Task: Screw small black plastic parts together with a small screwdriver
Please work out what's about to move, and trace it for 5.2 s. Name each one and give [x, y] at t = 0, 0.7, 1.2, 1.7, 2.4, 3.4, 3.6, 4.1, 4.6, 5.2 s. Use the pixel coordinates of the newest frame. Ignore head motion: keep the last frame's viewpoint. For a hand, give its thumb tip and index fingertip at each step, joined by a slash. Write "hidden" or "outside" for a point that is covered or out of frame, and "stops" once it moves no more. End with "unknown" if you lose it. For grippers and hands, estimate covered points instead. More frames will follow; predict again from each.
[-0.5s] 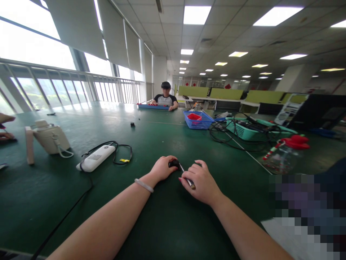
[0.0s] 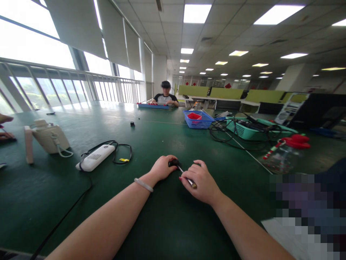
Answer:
small screwdriver: [188, 179] [189, 177] [188, 180] [187, 177] [197, 163] [195, 168] [193, 170] [191, 172] [192, 169] [194, 166]
black plastic housing: [173, 163] [174, 163] [174, 163] [173, 163] [174, 164] [176, 167] [176, 167] [177, 167] stops
left hand: [176, 167]/[178, 160] [177, 167]/[178, 159] [176, 167]/[178, 160] [176, 167]/[178, 159] [177, 169]/[178, 161] [178, 173]/[180, 163] [178, 173]/[180, 163] [180, 174]/[181, 164] [180, 173]/[182, 163] [180, 169]/[186, 162]
right hand: [182, 177]/[183, 182] [183, 174]/[183, 178] [181, 177]/[181, 181] [181, 175]/[180, 178] [192, 162]/[190, 164] [192, 165]/[189, 170] [191, 167]/[187, 170] [184, 171]/[183, 173] [188, 166]/[185, 170] [189, 164]/[187, 167]

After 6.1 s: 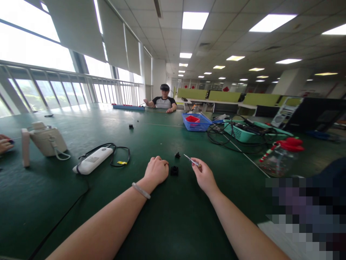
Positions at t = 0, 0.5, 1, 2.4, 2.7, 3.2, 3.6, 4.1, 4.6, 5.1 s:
small screwdriver: [193, 162] [188, 159] [186, 164] [192, 167] [193, 168] [190, 168] stops
black plastic housing: [175, 171] [175, 168] [172, 166] [124, 213] [121, 209] [121, 209] [121, 209] [120, 211] [119, 215] [119, 215]
small black plastic insert: [177, 155] [177, 155] hidden hidden [118, 198] [114, 199] hidden hidden hidden hidden
left hand: [169, 163]/[169, 165] [180, 168]/[178, 157] [171, 164]/[170, 155] [128, 215]/[136, 208] [117, 199]/[123, 190] [110, 199]/[116, 187] [115, 201]/[124, 194] [117, 206]/[123, 198] [109, 205]/[117, 193] [113, 204]/[117, 193]
right hand: [193, 164]/[190, 160] [188, 161]/[186, 157] [189, 162]/[185, 161] [202, 162]/[198, 164] [203, 161]/[198, 164] [200, 162]/[196, 164] [200, 162]/[195, 165] stops

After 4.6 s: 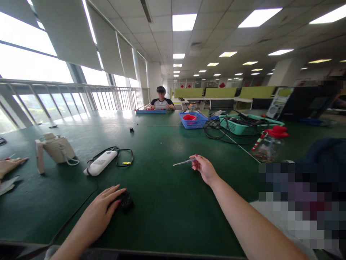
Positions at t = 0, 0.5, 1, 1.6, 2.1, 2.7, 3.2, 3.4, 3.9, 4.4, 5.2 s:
small screwdriver: [187, 162] [186, 163] [186, 163] [186, 163] [186, 162] [186, 162] [186, 161] [190, 156] [191, 160] [188, 167] [186, 175]
black plastic housing: [128, 205] [128, 205] [129, 207] [132, 203] [133, 200] [135, 200] [177, 185] [178, 168] [175, 166] stops
left hand: [119, 199]/[124, 189] [122, 198]/[124, 189] [122, 213]/[134, 198] [123, 209]/[137, 193] [126, 206]/[140, 192] [131, 204]/[139, 192] [174, 186]/[183, 186] [175, 170]/[181, 168] [176, 172]/[176, 158] [177, 170]/[176, 161] [176, 169]/[177, 161]
right hand: [194, 155]/[190, 159] [194, 155]/[190, 159] [194, 155]/[189, 159] [194, 155]/[190, 159] [194, 155]/[190, 159] [193, 155]/[189, 160] [195, 155]/[191, 157] [197, 154]/[194, 154] [192, 155]/[192, 163] [184, 163]/[187, 170] [179, 171]/[183, 177]

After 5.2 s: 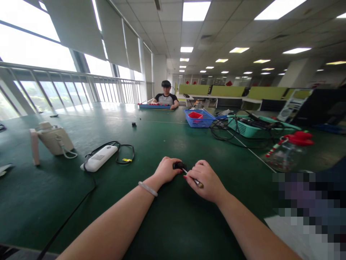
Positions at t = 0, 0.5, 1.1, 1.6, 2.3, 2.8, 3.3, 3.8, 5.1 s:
small screwdriver: [195, 180] [196, 178] [198, 174] [198, 174] [200, 161] [199, 165] [198, 170] [195, 172] [216, 156]
left hand: [181, 170]/[182, 162] [180, 170]/[182, 160] [181, 170]/[181, 160] [181, 171]/[182, 161] [181, 171]/[183, 161] [181, 172]/[184, 163] [181, 173]/[184, 162] [183, 175]/[185, 163] [174, 163]/[178, 156]
right hand: [186, 175]/[190, 182] [188, 174]/[191, 180] [190, 171]/[191, 178] [189, 171]/[191, 177] [197, 159]/[195, 159] [194, 162]/[191, 166] [195, 166]/[192, 172] [188, 171]/[185, 175] [213, 155]/[210, 155]

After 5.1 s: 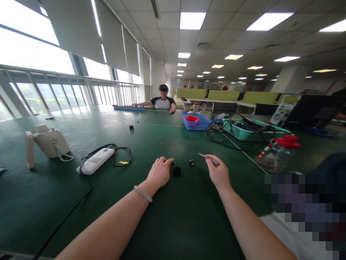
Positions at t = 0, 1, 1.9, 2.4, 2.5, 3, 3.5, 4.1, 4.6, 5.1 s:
small screwdriver: [210, 159] [209, 162] [208, 163] [207, 164] [207, 163] [207, 163] [206, 164] stops
black plastic housing: [177, 172] [180, 181] [130, 201] [119, 210] stops
small black plastic insert: [191, 163] hidden hidden [101, 191] [104, 193] [115, 202] [115, 205] hidden hidden hidden
flat black plastic cover: [172, 165] [114, 195] [114, 195] [114, 195] [114, 195] hidden hidden hidden hidden hidden
left hand: [170, 165]/[174, 159] [186, 185]/[186, 182] [132, 205]/[139, 199] [100, 190]/[104, 180] [102, 190]/[103, 184] [116, 198]/[120, 190] [118, 206]/[121, 199] [112, 198]/[118, 186] [107, 204]/[118, 191] [114, 213]/[127, 198]
right hand: [207, 157]/[204, 158] [210, 158]/[205, 162] [209, 159]/[205, 163] [208, 159]/[204, 163] stops

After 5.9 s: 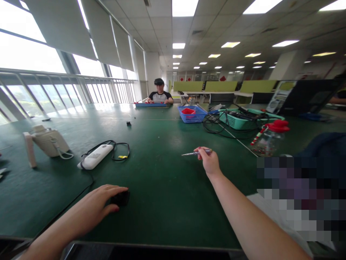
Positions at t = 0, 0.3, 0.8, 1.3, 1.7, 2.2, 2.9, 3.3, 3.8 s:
small screwdriver: [197, 152] [195, 152] [185, 154] [185, 163] [183, 167] [182, 168] [181, 170] [182, 168] [183, 168]
black plastic housing: [121, 199] [143, 181] [173, 160] [171, 157] stops
left hand: [116, 205]/[128, 189] [142, 186]/[147, 174] [174, 162]/[174, 157] stops
right hand: [198, 148]/[195, 152] [196, 148]/[192, 152] [183, 156]/[179, 152] [180, 162]/[181, 166] [178, 164]/[180, 171] [177, 165]/[178, 171] [175, 167]/[176, 170] [176, 166]/[177, 170] [178, 165]/[178, 168]

